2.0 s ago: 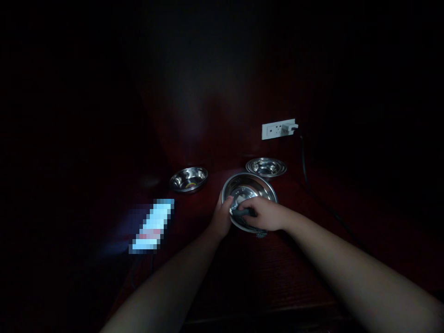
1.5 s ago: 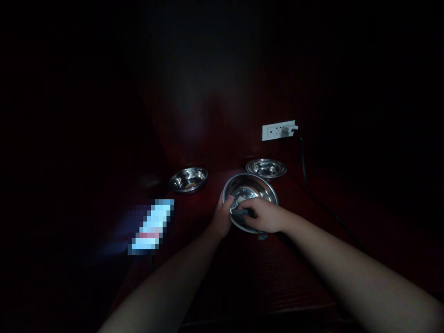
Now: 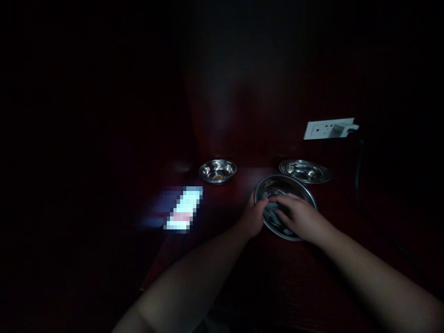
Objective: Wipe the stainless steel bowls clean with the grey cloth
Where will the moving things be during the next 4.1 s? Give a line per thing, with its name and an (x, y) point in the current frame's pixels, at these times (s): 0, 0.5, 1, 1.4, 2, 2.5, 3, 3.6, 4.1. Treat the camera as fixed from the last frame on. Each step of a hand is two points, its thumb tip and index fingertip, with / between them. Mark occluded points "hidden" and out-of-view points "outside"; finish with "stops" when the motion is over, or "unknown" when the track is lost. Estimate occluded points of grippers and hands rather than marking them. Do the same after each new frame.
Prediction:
large stainless steel bowl: (285, 206) (288, 208) (286, 205) (277, 201) (287, 204) (288, 207) (282, 202) (288, 205) (289, 208)
grey cloth: (275, 212) (279, 211) (275, 198) (277, 205) (277, 215) (278, 198) (278, 204) (280, 216) (280, 196)
right hand: (278, 211)/(266, 201) (275, 209)/(266, 196) (277, 205)/(272, 188) (287, 207)/(281, 205) (274, 217)/(268, 216) (285, 197)/(276, 192) (289, 207)/(279, 201) (276, 215)/(268, 212) (287, 193)/(278, 188)

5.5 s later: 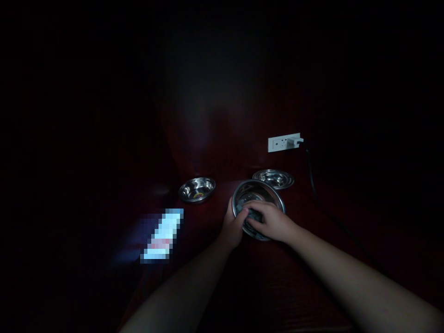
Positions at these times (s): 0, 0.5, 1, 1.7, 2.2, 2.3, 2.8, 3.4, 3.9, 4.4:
large stainless steel bowl: (258, 210) (260, 212) (259, 212) (256, 210) (260, 214) (262, 216) (269, 219) (260, 212) (254, 208) (258, 210)
grey cloth: (252, 216) (249, 210) (257, 206) (257, 218) (251, 221) (253, 222) (255, 209) (256, 208) (252, 218) (252, 223)
left hand: (247, 208)/(243, 193) (250, 210)/(245, 196) (249, 211)/(245, 196) (247, 208)/(244, 195) (240, 203)/(244, 196) (241, 204)/(245, 196) (250, 212)/(252, 197) (244, 210)/(244, 195) (239, 207)/(239, 194) (241, 208)/(243, 196)
right hand: (250, 219)/(241, 211) (251, 217)/(241, 207) (266, 204)/(259, 200) (263, 220)/(258, 215) (252, 225)/(247, 227) (251, 223)/(246, 225) (257, 206)/(251, 202) (263, 206)/(255, 203) (258, 221)/(251, 217) (255, 230)/(247, 230)

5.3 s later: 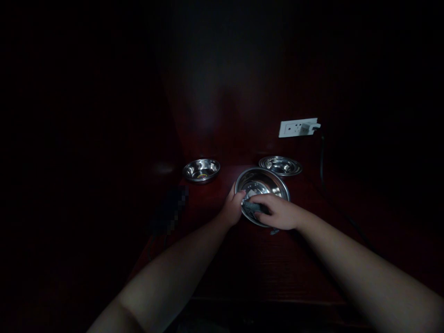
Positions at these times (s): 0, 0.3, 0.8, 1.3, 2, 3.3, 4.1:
grey cloth: (254, 207) (255, 207) (254, 208) (255, 209) (255, 208) (254, 207) (256, 188)
right hand: (257, 215)/(249, 214) (259, 215)/(248, 213) (255, 219)/(248, 213) (253, 227)/(249, 213) (254, 218)/(250, 214) (254, 217)/(248, 214) (260, 193)/(253, 184)

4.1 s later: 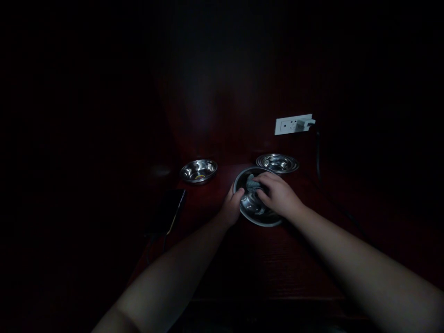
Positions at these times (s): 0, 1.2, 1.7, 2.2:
grey cloth: (254, 187) (253, 195) (255, 202) (259, 190)
right hand: (259, 191)/(251, 182) (249, 199)/(245, 196) (257, 209)/(251, 207) (264, 187)/(262, 186)

